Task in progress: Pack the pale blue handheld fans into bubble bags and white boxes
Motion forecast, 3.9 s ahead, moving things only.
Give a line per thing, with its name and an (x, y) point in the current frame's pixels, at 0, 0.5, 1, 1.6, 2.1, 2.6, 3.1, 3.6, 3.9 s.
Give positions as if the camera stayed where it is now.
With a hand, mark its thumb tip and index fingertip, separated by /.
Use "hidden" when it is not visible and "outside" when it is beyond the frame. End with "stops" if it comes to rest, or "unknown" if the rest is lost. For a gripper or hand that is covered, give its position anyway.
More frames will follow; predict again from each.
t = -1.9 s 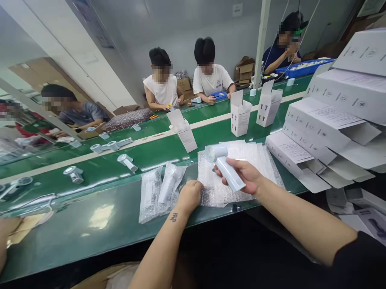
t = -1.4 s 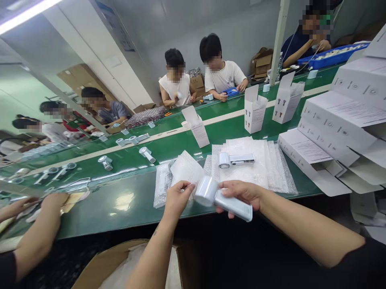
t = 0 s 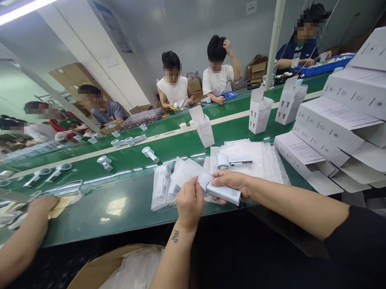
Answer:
pale blue handheld fan: (218, 189) (200, 172) (174, 159) (176, 180) stops
bubble bag: (188, 175) (187, 167) (172, 157) (178, 181) stops
pale blue handheld fan: (150, 154) (150, 154) (150, 154) (150, 154) (159, 141) (211, 159) (220, 212) (229, 214) (235, 214)
bubble bag: hidden hidden (202, 185) (198, 177) (196, 173) (204, 181) (203, 179) (203, 183) (207, 184)
left hand: (206, 188)/(208, 181) (188, 170)/(190, 165) (161, 148)/(157, 139) (145, 188)/(140, 192) (166, 144)/(167, 146) (198, 199)/(203, 192) (199, 189)/(201, 186) (203, 190)/(206, 190) (204, 206)/(210, 199)
right hand: (211, 185)/(210, 179) (191, 157)/(191, 158) (146, 135)/(146, 137) (197, 202)/(202, 201) (197, 163)/(197, 169) (215, 156)/(210, 157) (217, 205)/(208, 197) (232, 210)/(214, 199) (229, 206)/(224, 203)

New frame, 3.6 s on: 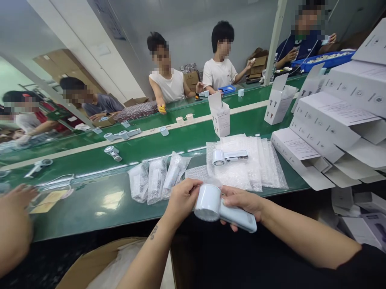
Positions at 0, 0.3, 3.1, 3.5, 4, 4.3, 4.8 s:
pale blue handheld fan: (223, 209) (229, 209) (122, 78) (166, 114) (180, 118) hidden hidden
bubble bag: (198, 177) (203, 179) (116, 78) (165, 113) (180, 118) hidden hidden
pale blue handheld fan: (113, 153) (113, 153) (113, 153) (113, 153) (113, 153) (125, 144) (151, 125)
white fan box: hidden hidden (202, 105) (179, 130) (181, 123) (188, 121) (188, 121)
left hand: (198, 184)/(201, 185) (199, 200)/(205, 194) (112, 85)/(104, 80) (160, 112)/(159, 108) (156, 110)/(154, 107) unknown
right hand: (226, 205)/(209, 193) (225, 200)/(219, 197) (214, 101)/(209, 107) (182, 131)/(178, 124) (185, 129)/(182, 119) (189, 128)/(185, 115) (164, 123)/(168, 134)

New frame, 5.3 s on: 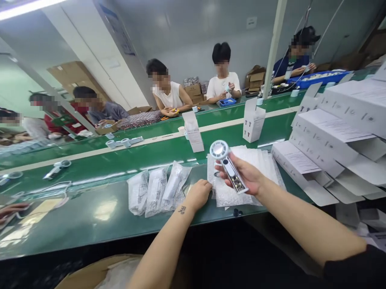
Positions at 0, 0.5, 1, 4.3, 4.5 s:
pale blue handheld fan: (228, 165) (226, 180) (218, 212) (168, 164) (184, 164)
bubble bag: (212, 177) (198, 187) (198, 179) (158, 165) (174, 165)
white fan box: hidden hidden hidden (223, 197) (236, 187)
left hand: (210, 190)/(213, 192) (191, 214)/(197, 214) (197, 201)/(194, 204) (147, 168)/(140, 166) (154, 170)/(162, 167)
right hand: (228, 153)/(217, 160) (224, 170)/(224, 171) (215, 214)/(208, 207) (203, 187)/(198, 176) (196, 189)/(193, 175)

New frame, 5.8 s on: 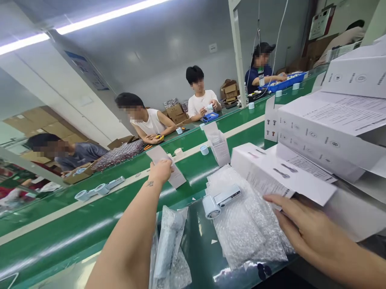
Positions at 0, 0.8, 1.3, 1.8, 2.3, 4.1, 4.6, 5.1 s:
pale blue handheld fan: (168, 245) (172, 229) outside (108, 272) (112, 249) hidden hidden hidden
bubble bag: (170, 249) (174, 236) outside (108, 272) (112, 249) hidden hidden hidden
bubble-bagged blue fan: (143, 269) (143, 269) (143, 269) (143, 269) (143, 269) (143, 269) (143, 269) (142, 250)
white fan box: (169, 169) (206, 157) stops
white fan box: (274, 173) (157, 288) outside outside outside (122, 193) (118, 195) (116, 198)
white fan box: hidden hidden hidden hidden hidden (284, 170) (262, 190) (227, 222)
left hand: (171, 168)/(172, 167) (163, 243)/(157, 231) outside unknown
right hand: (281, 217)/(264, 200) (189, 249)/(181, 252) (181, 239)/(168, 244) outside outside/(170, 260) unknown

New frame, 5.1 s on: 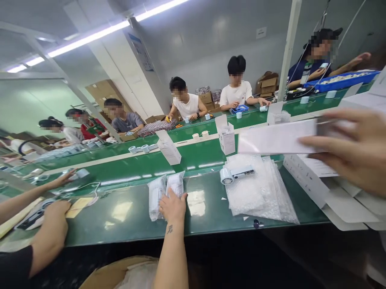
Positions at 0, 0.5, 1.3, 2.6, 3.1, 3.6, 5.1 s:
bubble-bagged blue fan: (175, 186) (144, 186) (190, 164) hidden hidden hidden hidden
bubble-bagged blue fan: (157, 197) (157, 197) (157, 197) (157, 197) (157, 197) (159, 194) (200, 174)
white fan box: (244, 177) (199, 188) (199, 184) (154, 152) (148, 153) (156, 152) (156, 152)
white fan box: hidden (338, 172) (338, 172) hidden hidden (186, 171) (206, 188)
left hand: (184, 194)/(172, 189) (140, 192)/(134, 193) (190, 157)/(188, 155) (150, 157)/(150, 158) (143, 153)/(146, 156) (167, 196)/(156, 192) (202, 165)/(189, 162)

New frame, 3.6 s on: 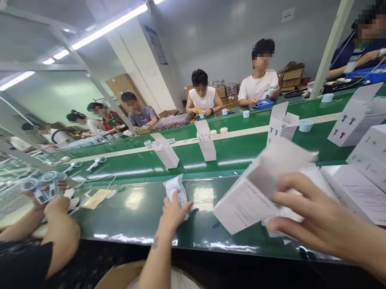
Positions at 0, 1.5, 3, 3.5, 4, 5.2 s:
pale blue handheld fan: (268, 180) (268, 180) (268, 180) (268, 180) (266, 173) (281, 233)
bubble bag: hidden hidden hidden (301, 203) (301, 203) (271, 197)
bubble-bagged blue fan: (176, 193) (228, 178) hidden hidden hidden hidden
white fan box: (253, 193) (253, 204) (150, 152) (173, 151) stops
left hand: (186, 198)/(173, 191) (243, 172)/(221, 165) (155, 154)/(147, 150) (251, 167)/(245, 162) (266, 178)/(267, 162) (252, 207)/(250, 206)
right hand: (279, 225)/(276, 209) (233, 208)/(231, 180) unknown

